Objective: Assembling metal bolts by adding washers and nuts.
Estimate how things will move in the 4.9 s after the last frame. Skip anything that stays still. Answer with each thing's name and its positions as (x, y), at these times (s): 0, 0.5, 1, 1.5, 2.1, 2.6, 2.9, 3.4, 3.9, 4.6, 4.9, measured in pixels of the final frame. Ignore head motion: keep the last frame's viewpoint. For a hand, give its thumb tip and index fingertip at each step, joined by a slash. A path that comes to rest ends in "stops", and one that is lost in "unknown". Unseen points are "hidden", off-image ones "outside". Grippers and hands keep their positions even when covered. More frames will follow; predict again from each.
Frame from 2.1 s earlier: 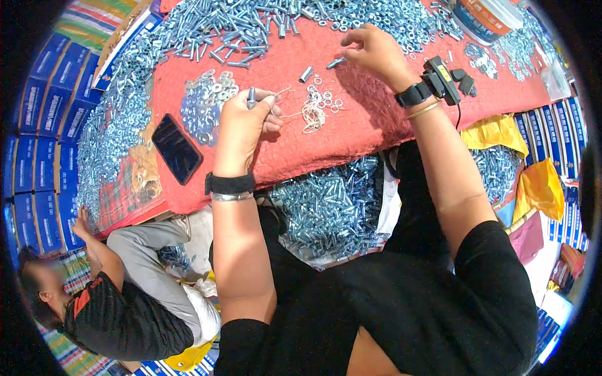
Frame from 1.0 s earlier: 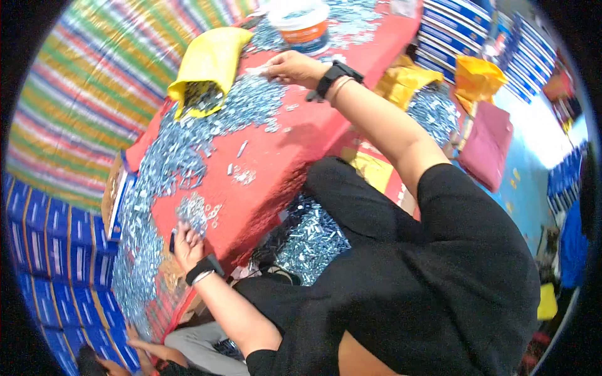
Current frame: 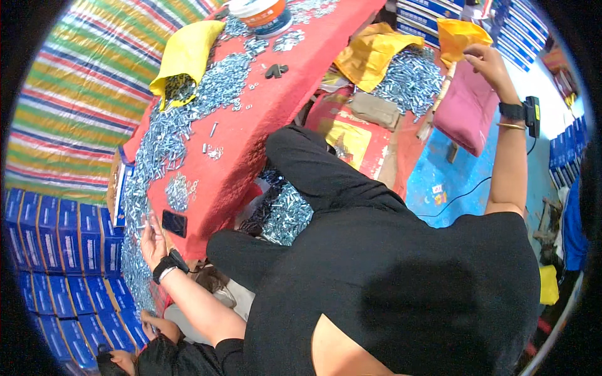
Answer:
steel bolt with sleeve: hidden (138, 236) (152, 208) (181, 175) (197, 162) (183, 168) (186, 163) (175, 181) (162, 198) (183, 193) (180, 193)
steel bolt: (214, 130) (214, 130) (214, 130) (216, 133) (208, 145) (195, 149) (192, 159) (176, 176) (162, 194) (186, 188) (184, 187)
steel sleeve: (204, 148) (204, 148) (204, 148) (204, 148) (204, 152) (187, 148) (187, 159) hidden hidden hidden hidden
flat washer: hidden hidden hidden hidden hidden hidden hidden hidden (197, 188) (181, 177) (179, 180)
left hand: (146, 224)/(144, 215) (144, 231)/(142, 225) (155, 204)/(153, 199) (185, 172)/(185, 167) (202, 161)/(204, 158) (186, 163)/(186, 160) (190, 159)/(190, 155) (178, 177)/(179, 174) (163, 193)/(165, 189) (189, 190)/(190, 189) (187, 190)/(188, 187)
right hand: (466, 55)/(465, 53) (353, 30)/(355, 33) (212, 118)/(211, 118) (220, 128)/(221, 126) (213, 141)/(209, 141) (197, 148)/(194, 147) (198, 159)/(191, 153) (188, 164)/(185, 159) (201, 183)/(198, 181) (183, 176)/(183, 175) (182, 179)/(180, 177)

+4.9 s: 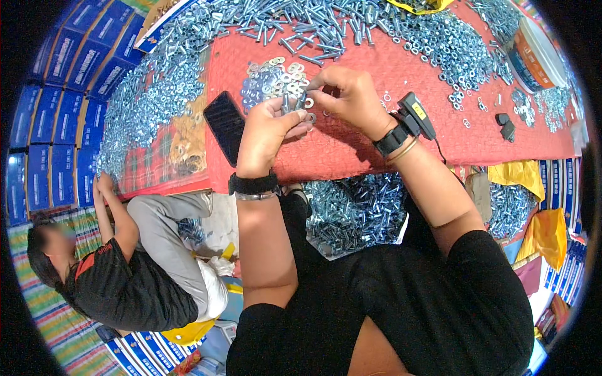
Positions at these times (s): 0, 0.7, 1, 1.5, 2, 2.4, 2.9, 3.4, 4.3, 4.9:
steel bolt with sleeve: (285, 103) (281, 105) (288, 111) (292, 111) (284, 107) (265, 107) (290, 111) (293, 109) (316, 99) (328, 93)
steel bolt: (300, 102) (296, 103) (302, 114) (305, 114) (299, 108) (280, 107) (306, 112) (316, 107) (335, 96) (346, 92)
flat washer: (307, 90) (305, 112) (307, 113) (309, 110) (300, 107) hidden hidden hidden (335, 98) (345, 93)
flat washer: hidden hidden hidden hidden (306, 117) (306, 117) (303, 90) (296, 104) (317, 98) (330, 92)
left hand: (304, 114)/(305, 106) (299, 114)/(298, 107) (302, 121)/(301, 113) (305, 123)/(307, 114) (301, 116)/(301, 112) (283, 111)/(280, 108) (305, 123)/(304, 119) (308, 120)/(311, 115) (334, 109)/(335, 106) (345, 104)/(345, 98)
right hand: (314, 94)/(313, 88) (312, 106)/(311, 101) (318, 113)/(321, 107) (321, 113)/(332, 109) (310, 95)/(311, 97) (314, 117)/(313, 107) (309, 89)/(310, 84) (308, 110)/(308, 103) (392, 74)/(390, 68) (429, 67)/(428, 65)

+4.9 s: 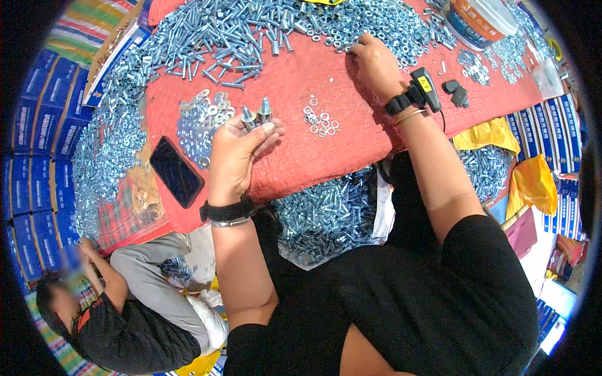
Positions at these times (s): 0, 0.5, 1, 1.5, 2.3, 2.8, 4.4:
steel bolt with sleeve: (248, 118) (245, 120) (263, 117) (269, 116) (273, 119) (272, 121) (281, 116)
steel bolt: (265, 111) (263, 112) (279, 112) (285, 113) (288, 115) (288, 120) (298, 113)
flat washer: (265, 112) (263, 113) (279, 113) (285, 113) (288, 116) (288, 120) hidden
flat washer: (248, 117) (245, 119) (263, 116) (269, 114) (273, 118) (272, 121) (281, 115)
hex nut: (355, 49) (359, 69) hidden hidden hidden hidden (306, 102)
spring washer: hidden hidden (313, 101) (312, 103) (311, 96) (312, 104) (302, 108)
left hand: (267, 124)/(268, 116) (263, 125)/(264, 117) (279, 123)/(278, 121) (286, 124)/(285, 121) (288, 128)/(287, 124) (288, 132)/(287, 127) (295, 126)/(294, 119)
right hand: (357, 56)/(356, 53) (362, 70)/(357, 66) (321, 101)/(318, 92) (320, 103)/(313, 94) (319, 94)/(314, 87) (316, 103)/(315, 101) (315, 105)/(299, 96)

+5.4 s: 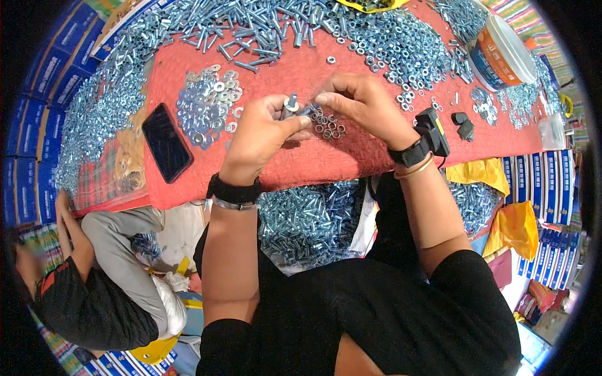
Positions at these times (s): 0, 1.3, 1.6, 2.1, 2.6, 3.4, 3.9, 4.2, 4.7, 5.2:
steel bolt with sleeve: (291, 105) (312, 165) (275, 112) (257, 101) (270, 103) (285, 109) (291, 110) stops
steel bolt: (308, 110) (327, 202) hidden hidden hidden hidden hidden hidden hidden hidden
flat washer: (291, 104) (311, 165) (275, 113) (257, 100) (270, 102) (285, 111) (291, 114) (289, 113) (289, 110) (292, 109)
hex nut: (331, 60) (331, 60) (328, 64) hidden hidden hidden hidden hidden (297, 99) (298, 102)
spring washer: hidden hidden hidden hidden (317, 109) (315, 110) (301, 96) (293, 101) (291, 108) (292, 108)
left hand: (304, 119)/(305, 113) (312, 182)/(320, 177) (288, 125)/(292, 118) (267, 109)/(274, 104) (280, 111)/(284, 106) (294, 121)/(295, 117) (298, 123)/(301, 121) (296, 122)/(301, 118) (297, 122)/(302, 117) (295, 116)/(298, 112)
right hand: (324, 100)/(316, 91) (346, 67)/(345, 56) (337, 67)/(330, 59) (330, 109)/(321, 102) (331, 113)/(321, 103) (327, 113)/(318, 103) (311, 97)/(308, 90) (305, 105)/(302, 97) (309, 103)/(304, 92) (305, 101)/(296, 95)

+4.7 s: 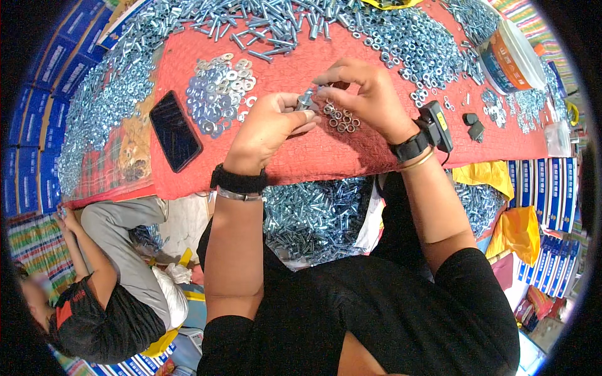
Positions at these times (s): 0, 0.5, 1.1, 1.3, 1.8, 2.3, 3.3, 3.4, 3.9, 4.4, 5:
steel bolt with sleeve: (305, 101) (308, 99) (308, 99) (308, 100) (306, 102) (323, 169) hidden hidden hidden hidden hidden
flat washer: (304, 102) (307, 100) (307, 100) (307, 100) (306, 102) (324, 169) hidden hidden hidden hidden hidden
hex nut: (313, 90) (314, 93) (315, 94) (314, 95) (312, 99) (330, 171) hidden hidden hidden hidden hidden
bunch of steel bolts: hidden hidden hidden hidden hidden hidden (279, 50) (280, 49) (260, 53) (268, 85) (273, 84)
left hand: (312, 113)/(317, 109) (310, 107)/(313, 104) (305, 103)/(306, 102) (304, 103)/(305, 102) (298, 106)/(301, 104) (313, 144)/(314, 148) (259, 76)/(265, 72) (258, 76)/(265, 73) (250, 79)/(260, 78) (270, 80)/(280, 78) (275, 77)/(284, 76)
right hand: (326, 94)/(321, 83) (321, 92)/(312, 86) (335, 67)/(323, 86) (329, 77)/(328, 96) (333, 85)/(320, 100) (342, 66)/(335, 103) (291, 51)/(301, 45) (290, 51)/(301, 44) (274, 56)/(279, 54) (281, 87)/(294, 81) (336, 28)/(338, 24)

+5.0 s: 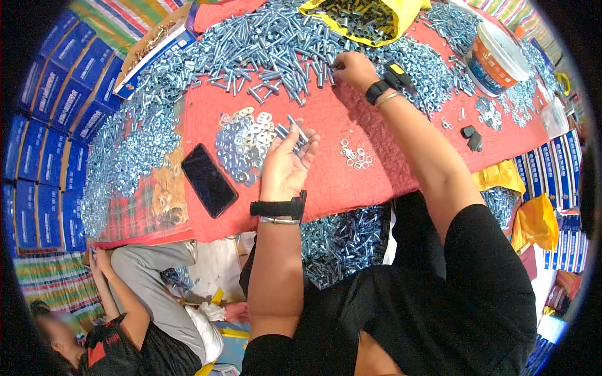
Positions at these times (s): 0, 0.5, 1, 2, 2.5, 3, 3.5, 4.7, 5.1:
bunch of steel bolts: (292, 134) (310, 132) (305, 136) (300, 132) (300, 130) (300, 133) (302, 140) (312, 139) (318, 144)
steel sleeve: (336, 65) (321, 101) (319, 112) (308, 134) (307, 132) (308, 133) hidden (325, 142) (330, 148)
steel sleeve: hidden hidden hidden (320, 79) (318, 80) (298, 115) (307, 131) (312, 143) (317, 147)
steel sleeve: hidden hidden hidden hidden hidden hidden hidden (306, 110) (308, 133)
left hand: (293, 128)/(300, 126) (321, 136)/(322, 135) (318, 139)/(319, 140) (313, 138)/(311, 135) (311, 138)/(310, 135) (312, 139)/(311, 136) (315, 150)/(315, 141) (324, 143)/(326, 144) (330, 151)/(331, 150)
right hand: (335, 72)/(336, 67) (326, 97)/(316, 93) (323, 108)/(315, 104) (316, 79)/(319, 76) (316, 85)/(312, 78) (302, 115)/(295, 108) (307, 143)/(312, 137) (316, 102)/(303, 106) (314, 128)/(299, 131)

